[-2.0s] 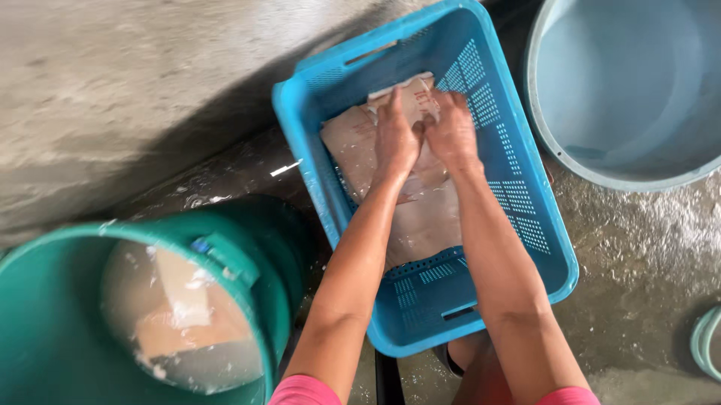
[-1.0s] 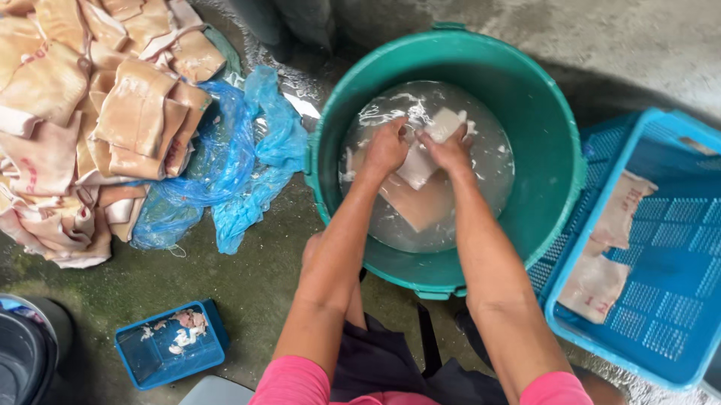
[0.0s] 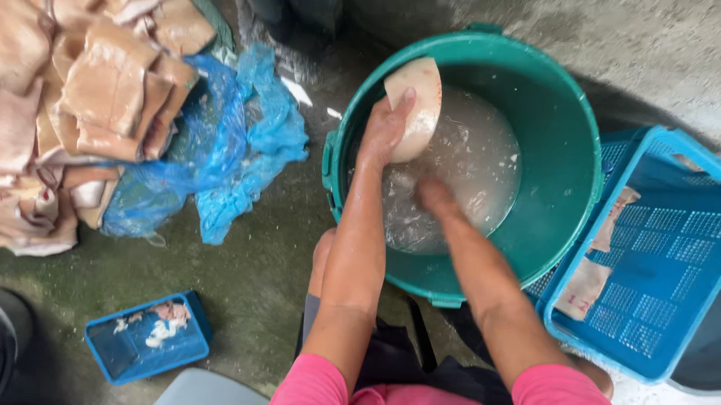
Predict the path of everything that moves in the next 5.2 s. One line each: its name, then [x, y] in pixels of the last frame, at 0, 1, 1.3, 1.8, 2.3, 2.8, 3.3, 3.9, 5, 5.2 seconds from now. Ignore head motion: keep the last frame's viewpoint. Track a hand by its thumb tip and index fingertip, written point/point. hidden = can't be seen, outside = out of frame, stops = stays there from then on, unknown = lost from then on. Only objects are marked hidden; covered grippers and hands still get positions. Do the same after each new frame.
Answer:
tan pork skin slab: [437, 177] [428, 139] [437, 68] [438, 85] [447, 145] [408, 133] [419, 153] [426, 167] [549, 102] [668, 96]
small pale pork skin strip: [417, 107] [412, 103] [400, 64] [406, 67] hidden hidden hidden hidden hidden hidden
left hand: [411, 90]/[418, 90] [428, 116]/[423, 105] [434, 87]/[427, 70] [427, 85]/[421, 69] [409, 129]/[418, 130] [393, 129]/[405, 135] [396, 140]/[411, 137] [405, 142]/[407, 147] [521, 131]/[519, 102] [606, 135]/[610, 102]
right hand: [412, 193]/[419, 178] [438, 167]/[442, 160] [425, 158]/[435, 151] [458, 132]/[476, 106] [420, 160]/[429, 130] [399, 151]/[416, 121] [443, 147]/[437, 143] [436, 165]/[429, 164] [555, 138]/[565, 104] [648, 151]/[674, 109]

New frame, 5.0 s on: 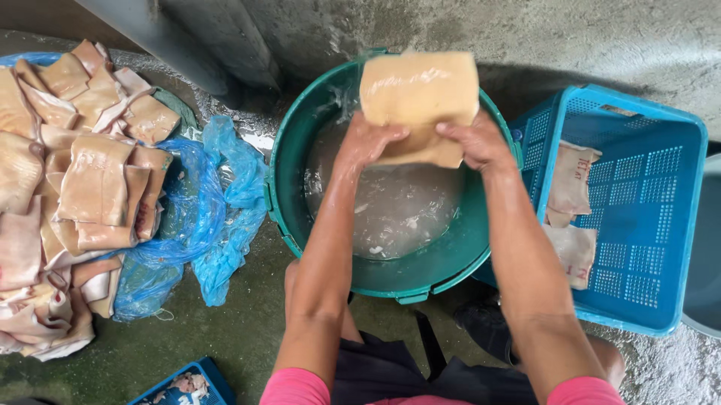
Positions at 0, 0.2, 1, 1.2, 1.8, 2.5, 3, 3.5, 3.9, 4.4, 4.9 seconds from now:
tan pork skin slab: [419, 104] [471, 75] [686, 141] [693, 157] [553, 168] [531, 162] [561, 160] [561, 160] hidden hidden hidden
cream pork skin piece: hidden hidden hidden hidden hidden hidden hidden hidden [402, 160] [407, 167] [387, 194]
left hand: [405, 132]/[400, 111] [443, 117]/[440, 92] [645, 169]/[643, 148] [658, 180]/[658, 161] [562, 187]/[538, 159] [569, 189]/[577, 157] [599, 165]/[631, 122] [393, 159]/[401, 119] [370, 166]/[377, 145] [359, 144]/[373, 158] [364, 167]/[362, 171]
right hand: [438, 130]/[439, 101] [488, 119]/[495, 82] [685, 185]/[715, 156] [694, 198]/[720, 170] [568, 185]/[571, 171] [566, 177]/[601, 169] [610, 157]/[656, 136] [416, 148]/[439, 118] [404, 178]/[412, 171] [411, 151]/[404, 149] [386, 174]/[402, 159]

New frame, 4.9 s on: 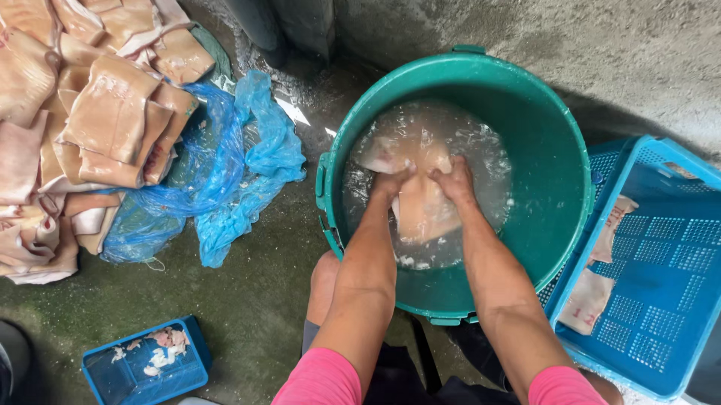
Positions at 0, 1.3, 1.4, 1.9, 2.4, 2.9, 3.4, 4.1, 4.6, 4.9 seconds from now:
cream pork skin piece: [421, 191] [425, 218] [426, 234] [435, 229] [432, 216] [438, 217] [437, 217] [433, 238] stops
large pink pork skin with red stamp: hidden hidden hidden hidden hidden hidden [503, 138] [426, 160] [426, 166] [433, 169]
left hand: [415, 159]/[407, 162] [414, 226]/[405, 221] [412, 237]/[405, 231] [413, 230]/[406, 223] [413, 220]/[406, 211] [417, 200]/[407, 191] [426, 176]/[421, 176] [420, 156]/[405, 156] [412, 143]/[404, 138] [422, 148]/[411, 153]
right hand: [431, 171]/[449, 159] [413, 142]/[419, 129] [408, 143]/[410, 134] [464, 182]/[469, 180] [445, 194]/[448, 192] [463, 161]/[463, 154] [561, 152]/[561, 122] [434, 160]/[438, 146] [454, 154]/[441, 156] [472, 146]/[444, 147]

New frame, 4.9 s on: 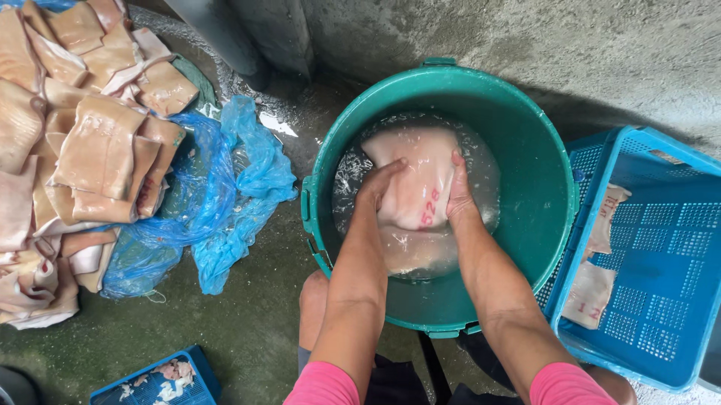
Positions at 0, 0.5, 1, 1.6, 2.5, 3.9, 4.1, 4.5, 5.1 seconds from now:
large pink pork skin with red stamp: [417, 177] [419, 174] [414, 194] [410, 163] [415, 212] [441, 180] [415, 189] [430, 188] [424, 195]
left hand: [404, 157]/[396, 161] [399, 165]/[400, 167] [392, 182]/[382, 184] [391, 150]/[399, 157] [396, 183]/[385, 178] [399, 165]/[418, 171] [398, 167]/[408, 172] [374, 158]/[400, 167] [386, 163]/[386, 175]
right hand: [452, 152]/[426, 154] [447, 159]/[460, 141] [405, 174]/[407, 159] [391, 191]/[386, 166] [421, 187]/[428, 185] [483, 145]/[487, 145] [438, 177]/[457, 151] [400, 202]/[405, 166] [462, 164]/[475, 150]

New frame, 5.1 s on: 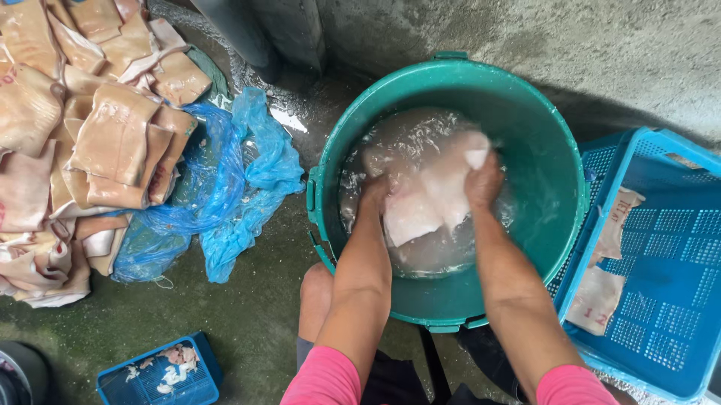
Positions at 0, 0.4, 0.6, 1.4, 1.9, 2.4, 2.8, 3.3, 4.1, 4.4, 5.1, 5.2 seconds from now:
large pink pork skin with red stamp: [430, 191] [412, 195] [414, 206] [445, 183] [548, 165] [522, 174] [518, 179] [533, 184] outside [642, 311] [530, 279] [532, 276]
left hand: [392, 159]/[392, 171] [385, 150]/[400, 162] [397, 175]/[393, 172] [416, 168]/[406, 152] [453, 166]/[445, 141] [441, 181]/[431, 160] [439, 195]/[438, 175] [449, 198]/[443, 179] [711, 324]/outside [632, 294]/[624, 270] [516, 266]/[501, 242] [520, 268]/[501, 238]
right hand: [469, 161]/[482, 147] [388, 189]/[390, 170] [423, 179]/[431, 179] [475, 176]/[484, 162] [599, 189]/[620, 186] [569, 195]/[590, 190] [551, 205]/[573, 198] [565, 207]/[588, 203] outside [671, 322]/[685, 321] [575, 284]/[583, 283] [570, 280]/[589, 284]

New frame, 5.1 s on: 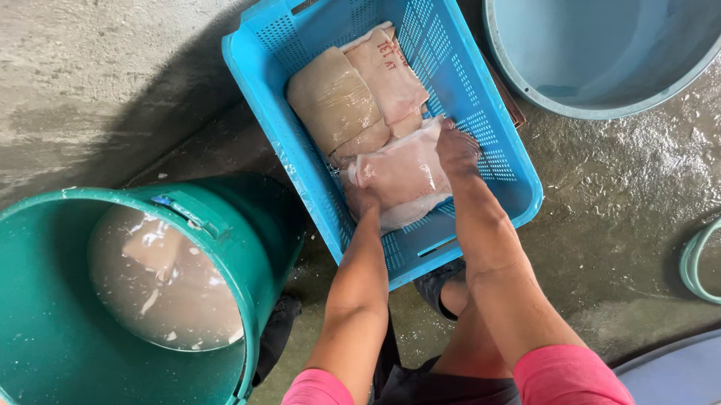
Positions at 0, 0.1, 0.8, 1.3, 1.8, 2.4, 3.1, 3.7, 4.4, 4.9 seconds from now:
large pink pork skin with red stamp: [403, 174] [401, 171] [386, 200] [386, 200] [386, 200] [386, 200] [386, 200] [386, 200] [386, 200] hidden
small pork skin with red stamp: [154, 245] [154, 245] [154, 245] hidden hidden [207, 222] [155, 244] [190, 238] [179, 240] [166, 247]
left hand: [372, 184]/[344, 177] [376, 183]/[340, 176] [374, 146]/[335, 92] [147, 240]/[88, 222] [186, 249]/[175, 233] [178, 242]/[188, 231] [132, 242]/[147, 233] [167, 248]/[180, 246] [161, 258]/[176, 251] [158, 258]/[158, 252]
right hand: [443, 139]/[452, 128] [436, 139]/[456, 124] [378, 115]/[401, 85] [147, 227]/[133, 189] [230, 221]/[219, 198] [207, 201]/[218, 189] [227, 200]/[239, 175] [220, 188]/[234, 172] [201, 210]/[200, 196] [176, 188]/[182, 182]

